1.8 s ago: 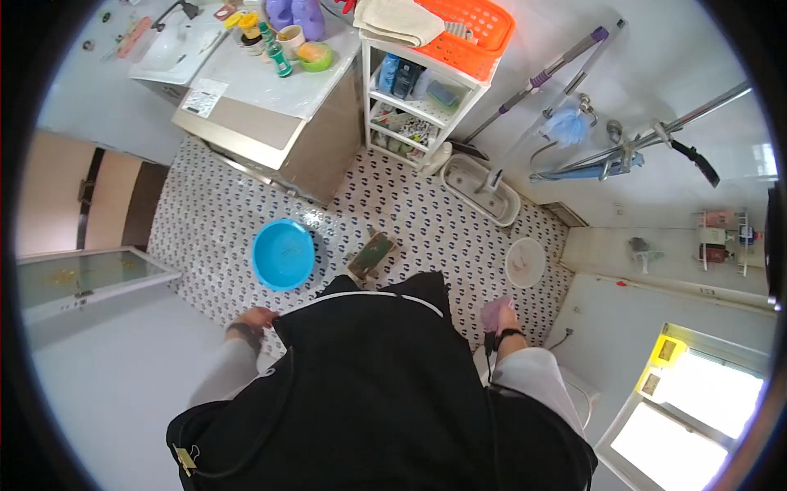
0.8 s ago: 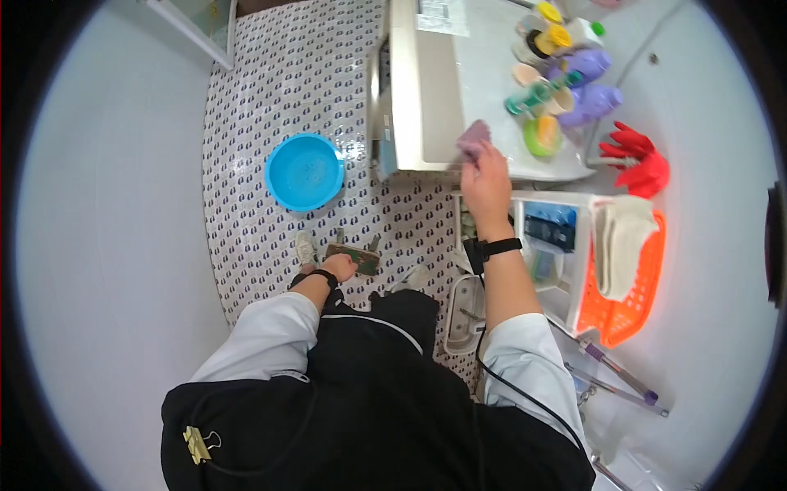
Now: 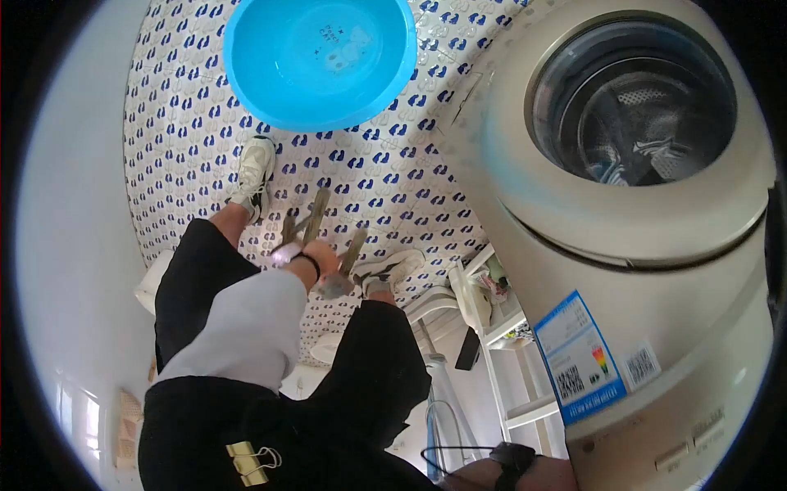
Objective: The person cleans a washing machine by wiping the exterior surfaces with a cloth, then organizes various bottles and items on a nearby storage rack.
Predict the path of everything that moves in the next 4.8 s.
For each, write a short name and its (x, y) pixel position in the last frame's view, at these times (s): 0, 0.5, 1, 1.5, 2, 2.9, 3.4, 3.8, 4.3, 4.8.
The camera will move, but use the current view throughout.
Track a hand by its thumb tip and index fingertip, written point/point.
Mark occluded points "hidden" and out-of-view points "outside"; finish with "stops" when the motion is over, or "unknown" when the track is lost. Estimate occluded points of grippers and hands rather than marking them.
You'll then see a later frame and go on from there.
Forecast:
pink cleaning cloth: hidden hidden hidden (442, 278) (489, 261) (533, 358) (655, 478) (651, 471) stops
left hand: (326, 274)/(323, 266) (344, 257)/(343, 244) (423, 248)/(414, 235) (219, 257)/(201, 252) (228, 371)/(201, 357) (301, 325)/(283, 308) (289, 297)/(265, 293) (298, 313)/(273, 307) (353, 382)/(355, 371) (362, 394)/(364, 385)
right hand: (576, 424)/(603, 409) (564, 428)/(583, 417) outside (480, 294)/(468, 273) (516, 287)/(508, 256) (530, 382)/(545, 368) outside (443, 369)/(450, 358) (427, 340)/(439, 309) (396, 359)/(404, 340)

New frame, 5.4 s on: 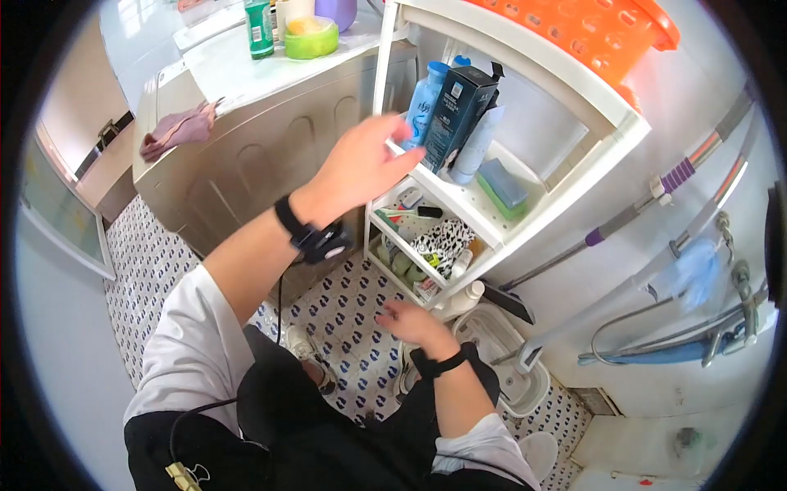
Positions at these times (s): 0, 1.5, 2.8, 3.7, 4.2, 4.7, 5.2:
dark teal product box: (456, 117) (320, 288) (312, 300) stops
pale blue-gray tube: (477, 145) (465, 158) (337, 305) stops
light blue bottle with round cap: (423, 103) (423, 103) (423, 103) (415, 108) (416, 111) (316, 235) (309, 222)
black pump bottle with white label: (494, 83) (494, 83) (494, 83) (494, 83) (494, 83) (494, 83) (449, 128)
left hand: (420, 158)/(405, 139) (320, 290)/(314, 264) (316, 312)/(305, 290) (437, 103)/(412, 75) (426, 115)/(403, 90) (316, 239)/(297, 211) (331, 240)/(309, 215)
right hand: (379, 327)/(385, 313) (474, 110)/(504, 116) (335, 310)/(346, 305) (390, 271)/(393, 262) (391, 266)/(393, 260) (387, 256)/(388, 247) (459, 104)/(499, 105)

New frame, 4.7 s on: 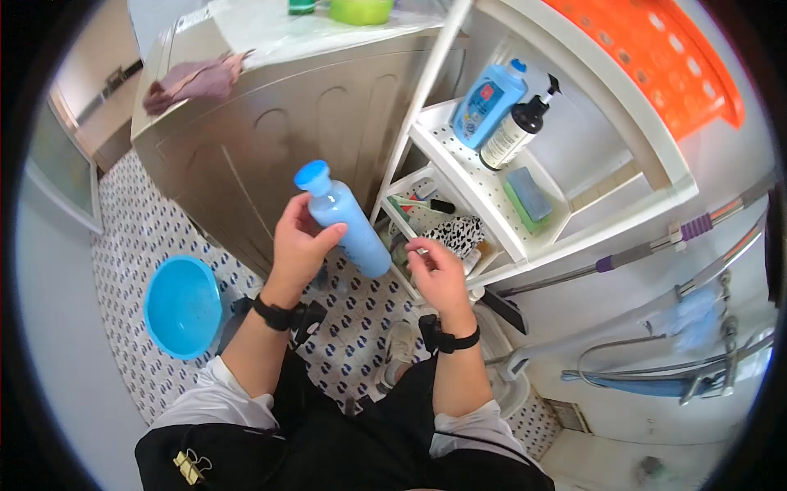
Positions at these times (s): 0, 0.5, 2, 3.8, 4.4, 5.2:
light blue bottle with round cap: (346, 221) (346, 204) (298, 306) (293, 298) stops
black pump bottle with white label: (515, 130) (512, 136) (330, 315) (316, 301) stops
wide blue pump bottle: (489, 104) (489, 104) (489, 104) (510, 114) (501, 172) (350, 311)
left hand: (346, 226)/(327, 191) (357, 226)/(335, 195) (307, 317)/(296, 296) (371, 276)/(361, 276) (324, 248)/(319, 251) (300, 236)/(293, 241)
right hand: (414, 253)/(416, 243) (515, 110)/(551, 120) (323, 319)/(336, 312) (510, 85)/(545, 90) (507, 224)/(604, 188) (345, 319)/(365, 305)

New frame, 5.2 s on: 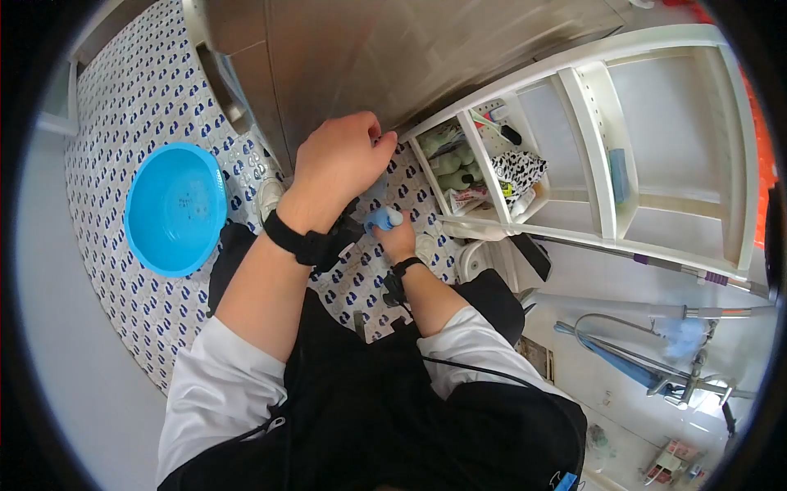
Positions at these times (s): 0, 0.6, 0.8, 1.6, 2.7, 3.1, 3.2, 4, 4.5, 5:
blue and green sponge stack: (619, 176) (619, 176) (619, 176) (619, 176) (621, 154) (697, 68) hidden hidden hidden hidden
left hand: (390, 138)/(371, 140) (432, 155)/(412, 152) (450, 167)/(431, 161) (607, 190)/(617, 179) (606, 161)/(622, 141) (684, 53)/(708, 43) unknown
right hand: (375, 228)/(397, 214) (365, 242)/(383, 220) (378, 267)/(389, 250) (424, 232)/(427, 223) (423, 222)/(428, 211) (412, 223)/(415, 211) (406, 226)/(408, 213) (422, 222)/(428, 209) (426, 236)/(429, 228) (421, 220)/(422, 216)

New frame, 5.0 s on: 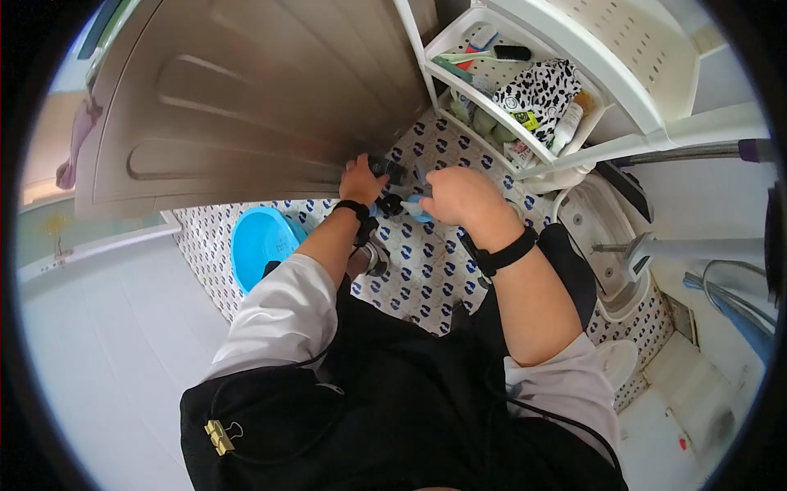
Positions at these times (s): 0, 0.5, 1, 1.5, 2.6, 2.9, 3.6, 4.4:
dark teal product box: (386, 169) (365, 145) (379, 173) hidden hidden outside stops
wide blue pump bottle: (418, 209) (418, 209) (418, 209) (418, 209) (418, 209) (418, 209) (422, 209) (367, 230)
left hand: (384, 177)/(365, 154) (348, 146)/(334, 122) (312, 128)/(323, 99) (339, 121)/(349, 102) (281, 119)/(304, 123) (256, 135)/(272, 137) (263, 126)/(275, 128) (474, 236)/(415, 104)
right hand: (432, 200)/(440, 194) (428, 191)/(437, 167) (410, 201)/(422, 149) outside outside (466, 27)/(462, 43) (427, 211)/(444, 206) (467, 174)/(525, 98)

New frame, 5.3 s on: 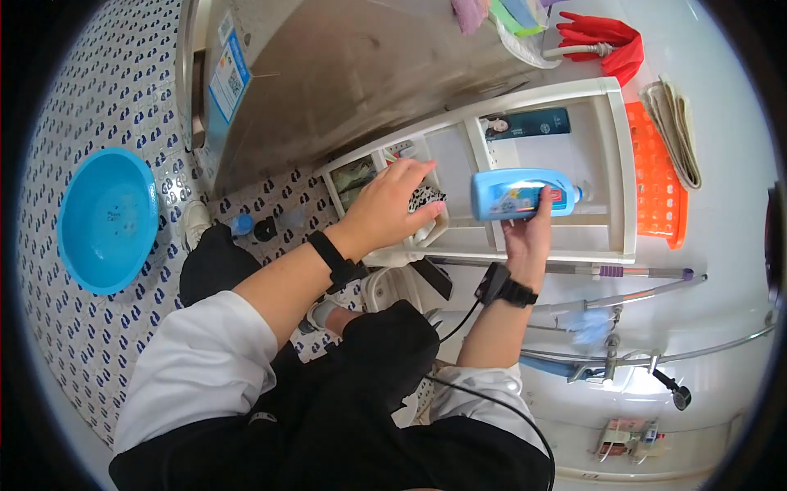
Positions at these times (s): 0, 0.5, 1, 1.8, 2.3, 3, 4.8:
pale blue-gray tube: (293, 220) (293, 220) (293, 220) (293, 220) (293, 220) (293, 220) (549, 189)
wide blue pump bottle: (524, 195) (547, 175) (532, 153) stops
left hand: (440, 210)/(432, 167) (434, 206)/(428, 190) (429, 214)/(417, 197) (410, 187)/(398, 177) (410, 184)/(401, 177) (328, 148)/(311, 154) (402, 215)/(391, 212)
right hand: (547, 189)/(531, 187) (560, 165)/(553, 168) (538, 148)/(543, 151) (532, 156)/(536, 160) (538, 151)/(541, 154) (333, 235)/(327, 235) (577, 203)/(574, 202)

